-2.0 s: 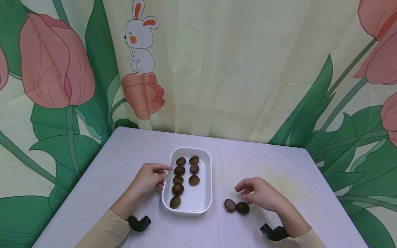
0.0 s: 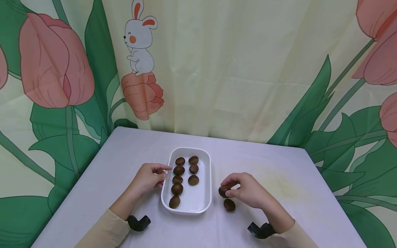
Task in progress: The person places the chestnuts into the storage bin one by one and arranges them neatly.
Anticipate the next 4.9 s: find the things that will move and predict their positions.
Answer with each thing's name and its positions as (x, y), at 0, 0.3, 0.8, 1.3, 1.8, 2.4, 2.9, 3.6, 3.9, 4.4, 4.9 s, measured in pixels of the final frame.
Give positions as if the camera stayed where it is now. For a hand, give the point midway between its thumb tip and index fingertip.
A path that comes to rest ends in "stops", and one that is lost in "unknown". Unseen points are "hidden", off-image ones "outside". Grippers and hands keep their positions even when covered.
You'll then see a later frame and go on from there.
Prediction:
dark brown chestnut: (225, 192) (218, 189) (206, 184) (195, 184) (191, 187) stops
right hand: (226, 192) (219, 188) (207, 184) (196, 184) (192, 188) (193, 188) (193, 190) (194, 186) (195, 184) (195, 185) (203, 183)

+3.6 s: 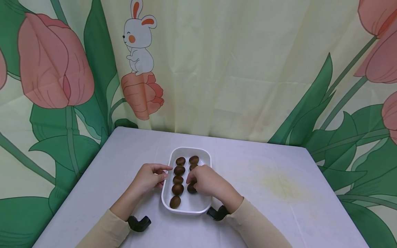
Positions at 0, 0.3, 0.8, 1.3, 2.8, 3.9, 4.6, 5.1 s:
right hand: (194, 186) (195, 184) (196, 185) (203, 183) (232, 193) (231, 206) (231, 206) (229, 198)

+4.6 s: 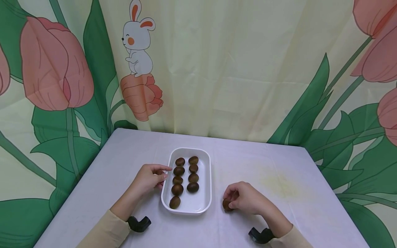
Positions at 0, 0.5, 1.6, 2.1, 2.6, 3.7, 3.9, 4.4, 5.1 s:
reddish-brown chestnut: (228, 205) (227, 198) (202, 192) (194, 194) (191, 195) (191, 200) stops
right hand: (230, 206) (228, 198) (203, 192) (196, 194) (193, 195) (193, 200) (194, 200) (193, 199) (193, 195)

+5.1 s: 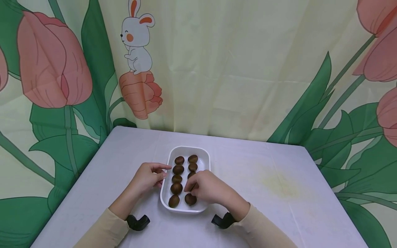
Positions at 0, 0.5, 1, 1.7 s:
left hand: (170, 173) (170, 173) (168, 172) (161, 160)
right hand: (193, 194) (191, 193) (191, 184) (206, 171)

